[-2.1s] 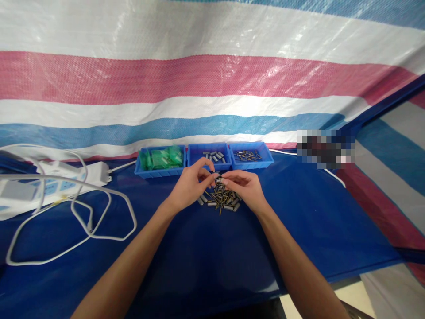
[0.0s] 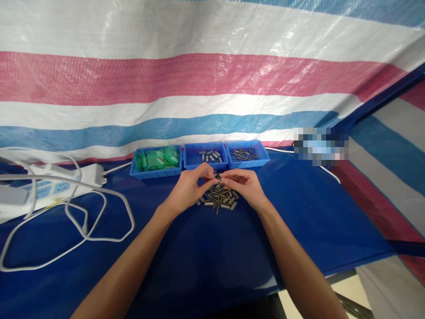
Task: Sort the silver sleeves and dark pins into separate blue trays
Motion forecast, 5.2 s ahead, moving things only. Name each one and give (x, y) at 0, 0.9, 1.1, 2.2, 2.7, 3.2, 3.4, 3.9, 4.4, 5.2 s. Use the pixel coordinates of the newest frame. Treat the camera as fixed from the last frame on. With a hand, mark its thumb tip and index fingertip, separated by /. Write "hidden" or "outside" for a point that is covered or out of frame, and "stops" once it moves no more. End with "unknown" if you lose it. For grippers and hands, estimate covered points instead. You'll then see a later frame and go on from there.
dark pin: hidden hidden hidden hidden (218, 177) (232, 166) hidden hidden hidden hidden
left hand: (217, 181)/(213, 179) (211, 176)/(214, 176) (212, 175)/(213, 170) (208, 183)/(209, 185) (216, 179)/(216, 177) (211, 183)/(214, 183) (210, 190)/(214, 183) (211, 177)/(212, 174) (217, 174)/(210, 176) (184, 187)/(200, 182)
right hand: (222, 182)/(220, 178) (239, 165)/(238, 161) (232, 171)/(231, 163) (239, 166)/(241, 157) (225, 177)/(224, 170) (234, 169)/(234, 166) (241, 164)/(245, 153) (237, 166)/(237, 160) (219, 186)/(219, 177) (238, 167)/(239, 157)

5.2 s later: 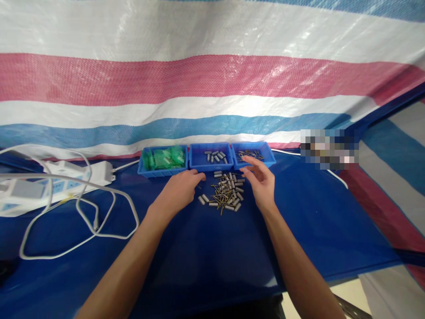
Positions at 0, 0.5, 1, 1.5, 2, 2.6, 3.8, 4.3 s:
dark pin: hidden (214, 177) (222, 176) (231, 174) hidden hidden hidden hidden
dark pin: hidden hidden hidden hidden (214, 186) (221, 176) hidden hidden
dark pin: hidden hidden hidden hidden hidden hidden (215, 179) (223, 176)
left hand: (189, 186)/(204, 182) (205, 184)/(217, 179) (220, 175)/(220, 168) (219, 182)/(222, 180) (211, 186)/(214, 189) (218, 176)/(217, 169) (210, 180)/(218, 179) (223, 178)/(219, 179)
right hand: (244, 169)/(245, 159) (238, 171)/(237, 166) (227, 182)/(226, 177) (233, 174)/(234, 171) (242, 169)/(244, 162) (229, 182)/(226, 173) (241, 169)/(242, 166) (232, 177)/(231, 173)

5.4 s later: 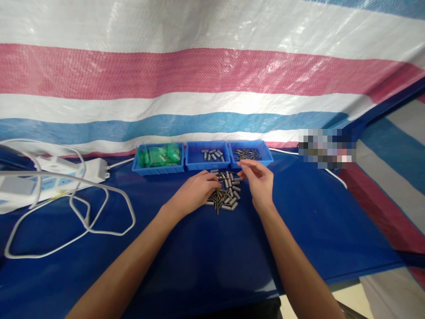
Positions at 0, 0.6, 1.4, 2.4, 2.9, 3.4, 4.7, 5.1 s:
left hand: (216, 188)/(222, 190) (215, 177)/(213, 171) (204, 181)/(209, 177) (211, 176)/(217, 167) (214, 181)/(219, 168) (203, 179)/(210, 177) (218, 177)/(216, 174) (203, 183)/(207, 180)
right hand: (243, 164)/(241, 162) (232, 170)/(232, 167) (244, 164)/(245, 157) (226, 175)/(225, 170) (219, 182)/(218, 178) (248, 163)/(248, 154) (220, 182)/(219, 178) (238, 166)/(243, 157)

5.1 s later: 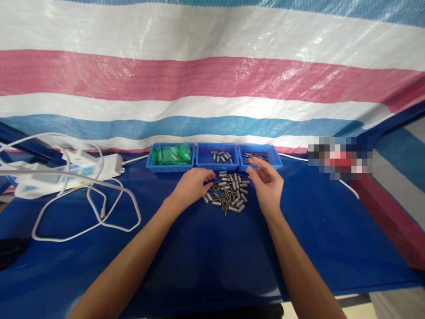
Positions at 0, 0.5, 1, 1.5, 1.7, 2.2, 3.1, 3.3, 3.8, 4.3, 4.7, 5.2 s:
dark pin: hidden hidden (219, 177) (224, 181) (245, 164) hidden hidden hidden hidden hidden hidden hidden
dark pin: hidden hidden hidden hidden hidden (207, 186) (231, 174) hidden hidden hidden hidden hidden
dark pin: hidden hidden hidden hidden hidden hidden hidden hidden (214, 182) (223, 178) (229, 178) hidden
left hand: (211, 183)/(216, 181) (210, 181)/(216, 182) (215, 179)/(221, 174) (220, 183)/(226, 178) (207, 185)/(214, 185) (203, 186)/(210, 186) (215, 183)/(221, 178) (212, 186)/(218, 182) (210, 183)/(215, 184) (219, 180)/(223, 172) (220, 184)/(222, 178) (205, 195)/(213, 190)
right hand: (248, 169)/(253, 160) (248, 169)/(251, 161) (230, 181)/(230, 173) (227, 183)/(226, 180) (248, 168)/(249, 163) (249, 168)/(251, 163) (234, 177)/(235, 174) (251, 169)/(256, 158) (245, 170)/(245, 165) (228, 184)/(227, 176) (231, 181)/(231, 178) (248, 170)/(250, 161)

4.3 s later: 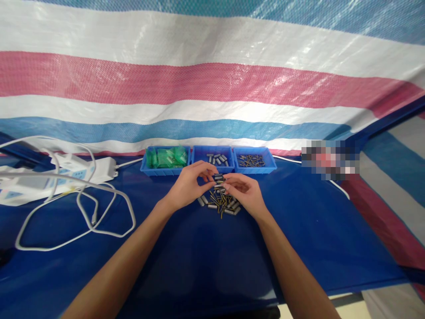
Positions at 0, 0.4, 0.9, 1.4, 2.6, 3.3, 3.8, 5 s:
silver sleeve: (201, 202) (201, 202) (200, 196) (218, 179) hidden hidden hidden hidden
silver sleeve: (205, 199) (205, 199) (205, 199) (205, 199) (204, 191) (219, 179) (220, 179) hidden
left hand: (215, 182)/(218, 174) (216, 186)/(218, 181) (201, 198)/(208, 193) (217, 180)/(216, 177) (203, 194)/(210, 190) (220, 184)/(215, 178) (219, 184)/(215, 181) (217, 175)/(214, 180)
right hand: (224, 186)/(223, 178) (226, 183)/(226, 180) (243, 172)/(245, 163) (226, 183)/(226, 176) (234, 176)/(233, 172) (221, 188)/(221, 180) (225, 182)/(225, 177) (223, 187)/(222, 177)

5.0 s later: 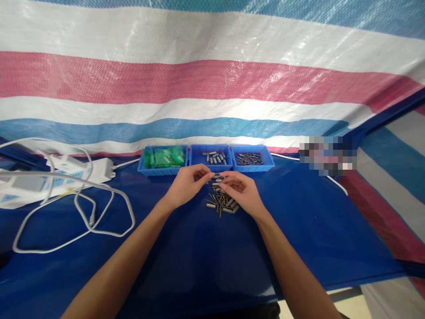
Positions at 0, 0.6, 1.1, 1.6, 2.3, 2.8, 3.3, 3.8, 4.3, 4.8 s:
dark pin: hidden hidden hidden hidden hidden hidden (213, 187) (218, 181) (243, 165) hidden
left hand: (215, 174)/(212, 179) (219, 183)/(217, 185) (212, 194)/(211, 196) (212, 184)/(212, 184) (216, 184)/(215, 182) (210, 196)/(213, 199) (211, 188)/(210, 191) (214, 183)/(214, 186) (215, 193)/(219, 192) (212, 191)/(212, 194)
right hand: (221, 185)/(219, 176) (224, 181)/(223, 179) (239, 170)/(240, 165) (233, 173)/(234, 169) (225, 180)/(224, 178) (244, 168)/(246, 161) (239, 170)/(238, 166) (223, 185)/(222, 178) (244, 169)/(245, 165) (242, 171)/(242, 168)

